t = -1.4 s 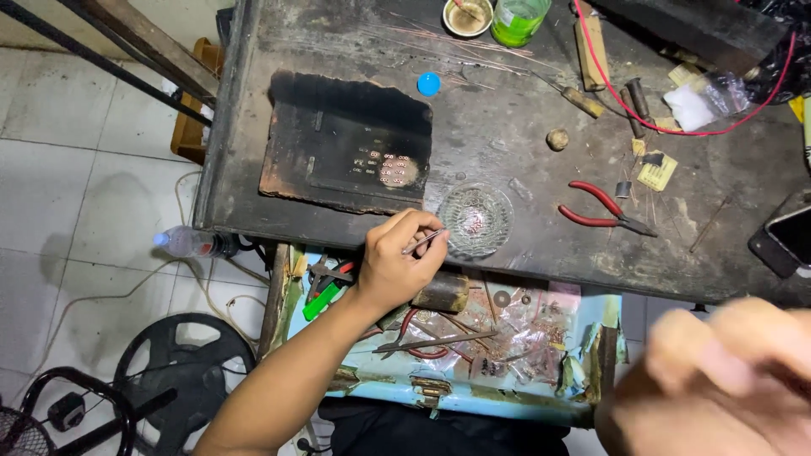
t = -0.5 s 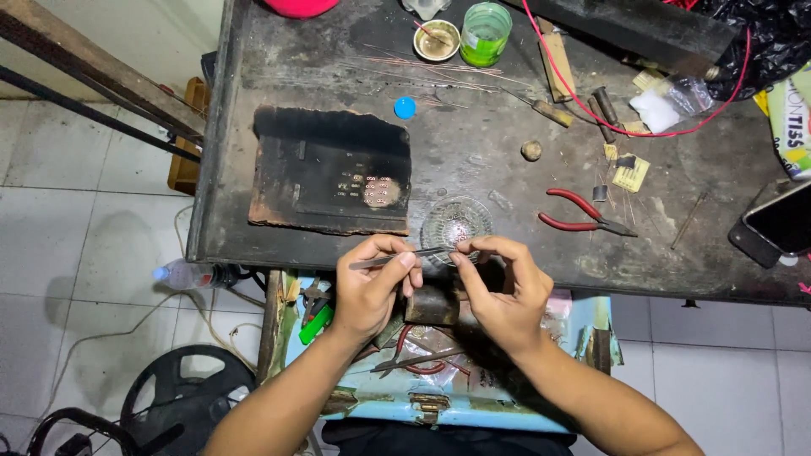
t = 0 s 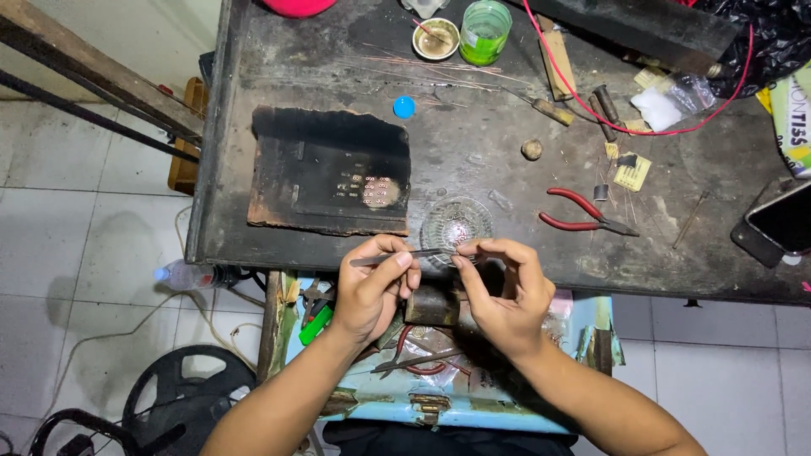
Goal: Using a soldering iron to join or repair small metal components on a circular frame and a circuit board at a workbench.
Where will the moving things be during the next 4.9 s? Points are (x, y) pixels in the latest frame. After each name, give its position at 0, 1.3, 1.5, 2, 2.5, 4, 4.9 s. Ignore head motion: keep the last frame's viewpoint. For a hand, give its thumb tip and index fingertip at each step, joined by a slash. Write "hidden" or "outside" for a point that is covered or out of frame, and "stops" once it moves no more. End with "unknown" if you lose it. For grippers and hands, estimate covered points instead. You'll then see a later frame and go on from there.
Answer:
metal tweezers: (395, 257) (398, 253) (323, 232) (316, 206) (316, 208) (317, 207) (312, 211)
tiny copper link: (454, 250) (456, 248) (351, 208) (351, 178) stops
left hand: (407, 255)/(408, 254) (408, 249)/(410, 248) (345, 219)/(347, 218) (324, 200)/(324, 200) (322, 201)/(321, 200) stops
right hand: (455, 252)/(481, 244) (455, 256)/(490, 239) (459, 248)/(502, 227) (469, 239)/(503, 222) (472, 240)/(505, 222) (472, 238)/(505, 220) (480, 226)/(509, 208)

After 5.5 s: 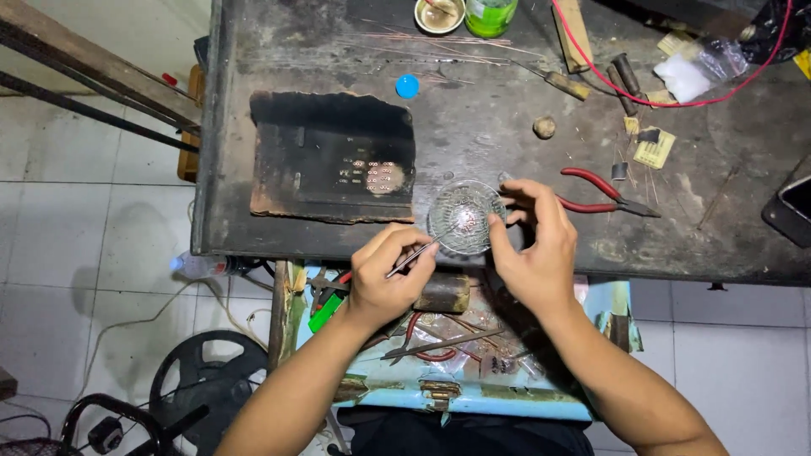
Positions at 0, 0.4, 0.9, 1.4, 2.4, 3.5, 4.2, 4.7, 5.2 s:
metal tweezers: (413, 256) (421, 250) (424, 250) (424, 251) (419, 288) (422, 296) (341, 231) (339, 214) (343, 228)
tiny copper link: hidden hidden hidden hidden (472, 253) (479, 265) (357, 194) (353, 177) (357, 173)
left hand: (437, 242)/(432, 243) (442, 237)/(440, 237) (444, 238)/(441, 238) (444, 240)/(442, 239) (434, 282)/(429, 283) (439, 293)/(431, 294) (349, 212)/(352, 219) (339, 199)/(341, 205) (353, 211)/(355, 217)
right hand: (496, 217)/(508, 190) (493, 220)/(505, 192) (493, 219)/(503, 192) (493, 218)/(501, 191) (479, 248)/(484, 229) (485, 249)/(489, 229) (496, 224)/(500, 194) (495, 223)/(499, 194) (509, 205)/(517, 183)

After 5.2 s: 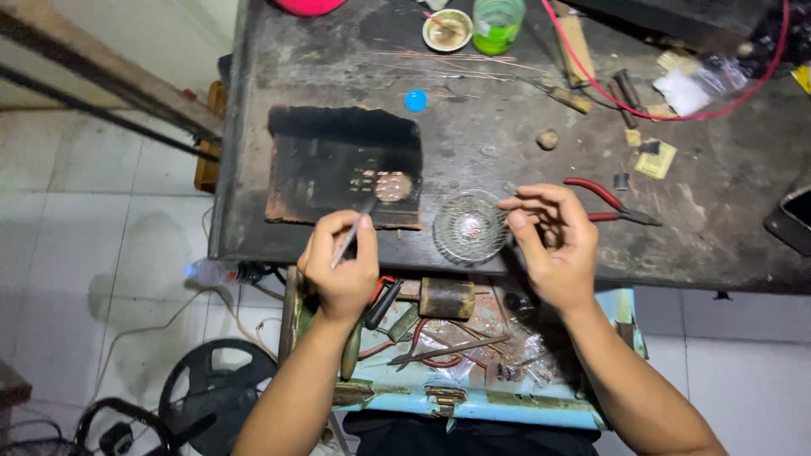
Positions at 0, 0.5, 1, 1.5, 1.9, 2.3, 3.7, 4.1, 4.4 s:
metal tweezers: (354, 233) (430, 257) (434, 249) (411, 252) (404, 248) (418, 251) (335, 220) stops
tiny copper link: hidden hidden hidden (472, 237) (474, 240) (471, 243) (360, 187) (364, 184) (366, 182)
left hand: (363, 217)/(365, 223) (445, 242)/(442, 246) (446, 239)/(445, 243) (421, 247)/(418, 249) (414, 246)/(413, 245) (424, 248)/(424, 247) (343, 209)/(341, 213) stops
right hand: (513, 212)/(521, 192) (502, 214)/(508, 200) (499, 219)/(501, 208) (478, 238)/(473, 232) (477, 242)/(474, 241) (476, 242)/(474, 241) (485, 227)/(492, 216) (493, 223)/(499, 213) (495, 222)/(500, 212)

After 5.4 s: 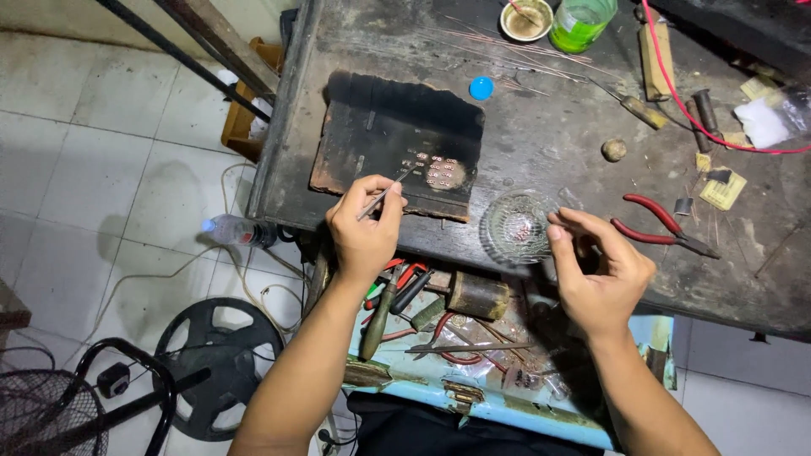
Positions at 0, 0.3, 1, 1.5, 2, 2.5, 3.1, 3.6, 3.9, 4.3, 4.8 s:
metal tweezers: (384, 195) (430, 229) (477, 249) (465, 234) (459, 237) (458, 240) (463, 242) (383, 197) stops
tiny copper link: hidden hidden hidden (523, 229) (522, 235) (519, 236) (522, 237) (410, 170) (408, 167) stops
left hand: (393, 184)/(394, 188) (448, 217)/(447, 221) (499, 241)/(496, 243) (476, 229)/(476, 229) (471, 234)/(470, 234) (471, 238)/(470, 235) (474, 237)/(473, 236) (390, 188)/(389, 194) stops
right hand: (554, 220)/(560, 213) (566, 216)/(572, 205) (567, 216)/(570, 204) (540, 235)/(544, 223) (534, 238)/(535, 238) (535, 237)/(536, 238) (533, 240)/(534, 239) (542, 227)/(546, 225) (545, 224)/(548, 223) stops

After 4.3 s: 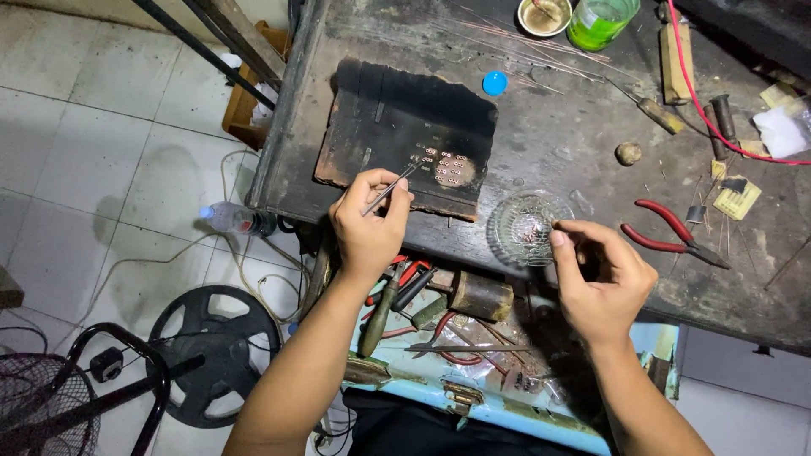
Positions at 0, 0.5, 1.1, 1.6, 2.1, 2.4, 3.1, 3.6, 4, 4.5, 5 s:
metal tweezers: (389, 190) (387, 192) (388, 191) (387, 190) (456, 248) (483, 248) (473, 252) (467, 259) (467, 261) (480, 259) (480, 257)
left hand: (398, 180)/(397, 182) (395, 181)/(396, 183) (398, 181)/(397, 184) (399, 180)/(396, 182) (478, 233)/(477, 235) (499, 238)/(495, 240) (496, 243)/(493, 247) (492, 249)/(486, 253) (492, 251)/(489, 255) (500, 250)/(497, 254) (501, 249)/(499, 251)
right hand: (559, 227)/(561, 226) (561, 226)/(564, 226) (562, 228)/(565, 227) (563, 228)/(565, 227) (581, 218)/(582, 213) (576, 221)/(578, 212) (577, 226)/(580, 212) (570, 230)/(580, 214) stops

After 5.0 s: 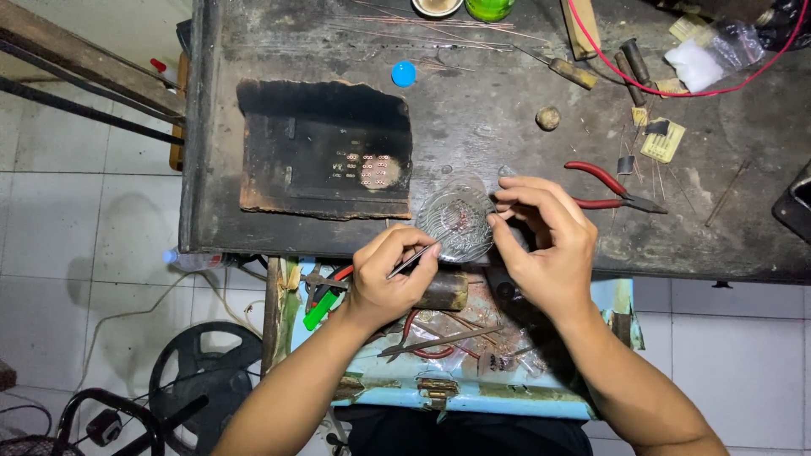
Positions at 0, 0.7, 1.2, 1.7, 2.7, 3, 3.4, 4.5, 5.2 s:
metal tweezers: (417, 256) (415, 256) (394, 239) (397, 241) (403, 241) (403, 242) (406, 241) (309, 203) (307, 202)
tiny copper link: hidden hidden (461, 226) (459, 232) (462, 236) (462, 235) (462, 236) (342, 169) (344, 168)
left hand: (437, 243)/(434, 246) (435, 241)/(433, 243) (405, 233)/(404, 234) (407, 238)/(408, 238) (406, 238)/(409, 235) (408, 239)/(411, 237) (411, 240)/(414, 237) (318, 194)/(317, 194) (314, 193)/(314, 195)
right hand: (495, 211)/(501, 196) (496, 209)/(502, 194) (467, 234)/(469, 225) (463, 238)/(461, 240) (464, 240)/(462, 242) (462, 241)/(464, 243) (462, 241)/(462, 244) (473, 226)/(476, 223) (471, 225)/(476, 221)

